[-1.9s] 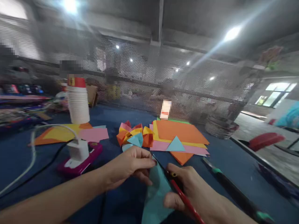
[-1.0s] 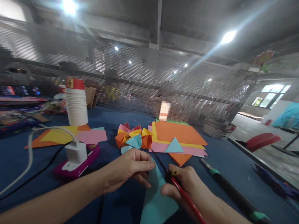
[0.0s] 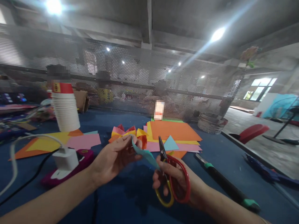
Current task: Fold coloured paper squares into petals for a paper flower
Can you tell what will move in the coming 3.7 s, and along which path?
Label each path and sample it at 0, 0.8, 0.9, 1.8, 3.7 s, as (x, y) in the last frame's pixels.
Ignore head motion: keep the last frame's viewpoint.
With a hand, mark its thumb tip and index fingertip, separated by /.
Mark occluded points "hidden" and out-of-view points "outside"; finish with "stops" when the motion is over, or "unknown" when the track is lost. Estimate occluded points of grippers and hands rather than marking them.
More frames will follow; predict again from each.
light blue paper square: (146, 155) (155, 143) (152, 147) (142, 152) (133, 145)
red and yellow handled scissors: (169, 172) (181, 149) (180, 155) (176, 161) (175, 156)
right hand: (157, 158)/(156, 167) (170, 144)/(172, 140) (166, 149)/(169, 144) (162, 156)/(164, 152) (164, 158)/(167, 152)

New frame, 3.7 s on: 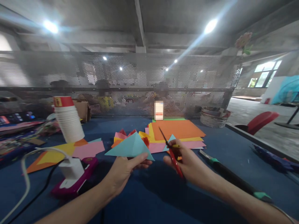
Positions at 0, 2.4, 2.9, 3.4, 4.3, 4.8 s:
light blue paper square: (132, 148) (130, 148) (141, 158) (142, 162) (157, 164) (163, 163)
red and yellow handled scissors: (172, 154) (186, 156) (211, 161) (241, 167) stops
left hand: (149, 153)/(148, 154) (149, 153)/(150, 156) (158, 166)/(156, 171) (157, 171)/(156, 175) (147, 174)/(151, 154) (152, 186)/(163, 172)
right hand: (164, 157)/(168, 151) (174, 153)/(180, 155) unknown

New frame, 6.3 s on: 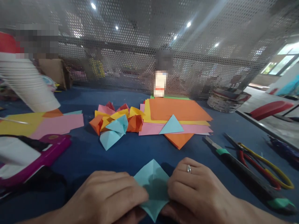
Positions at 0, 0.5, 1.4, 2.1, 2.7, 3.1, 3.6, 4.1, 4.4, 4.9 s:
light blue paper square: (154, 187) (156, 184) (154, 178) (151, 173) (150, 171) (151, 193) (153, 185) (153, 190) (153, 190) (153, 193)
left hand: (141, 201)/(147, 206) (136, 193)/(154, 191) (135, 184)/(145, 195) (135, 180)/(138, 188) (136, 170)/(136, 170) (135, 177)/(138, 173) (141, 172)/(140, 179) (144, 172)/(140, 185) (144, 171)/(139, 189) (141, 176)/(125, 195)
right hand: (161, 201)/(176, 210) (175, 187)/(170, 202) (176, 177)/(167, 187) (165, 182)/(167, 190) (158, 165)/(163, 157) (157, 183)/(163, 178) (159, 192)/(158, 161) (159, 179)/(166, 184) (160, 177)/(166, 183) (160, 176)/(167, 181)

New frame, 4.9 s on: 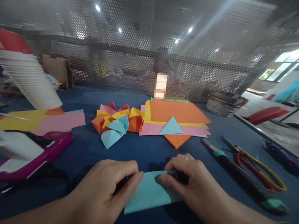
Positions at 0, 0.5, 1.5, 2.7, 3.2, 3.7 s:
left hand: (140, 174)/(124, 192) (138, 173)/(128, 189) (136, 217)/(150, 207) unknown
right hand: (159, 175)/(165, 180) (163, 177)/(166, 184) (164, 178)/(162, 176) (179, 211)/(146, 198) outside/(165, 206) (193, 222)/(176, 206)

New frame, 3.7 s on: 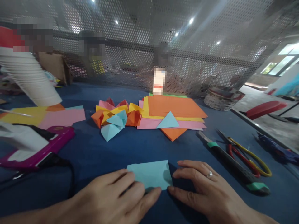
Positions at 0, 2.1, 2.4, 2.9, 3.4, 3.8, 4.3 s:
light blue paper square: (149, 175) (147, 177) (147, 179) (138, 191) (141, 191) (144, 169) (143, 171)
right hand: (183, 200)/(169, 188) (150, 196)/(149, 165) (152, 185)/(149, 167) (157, 177)/(149, 184) (163, 194)/(147, 191) (162, 176)/(154, 181) (167, 171)/(153, 175)

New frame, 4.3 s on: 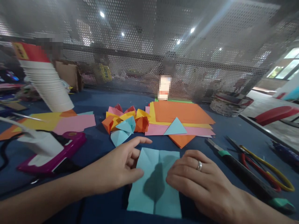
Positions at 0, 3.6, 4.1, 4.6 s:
light blue paper square: (156, 181) (159, 185) (161, 186) (159, 182)
right hand: (183, 182)/(167, 186) (173, 179)/(184, 186) (173, 178)/(175, 171) (175, 202)/(163, 208)

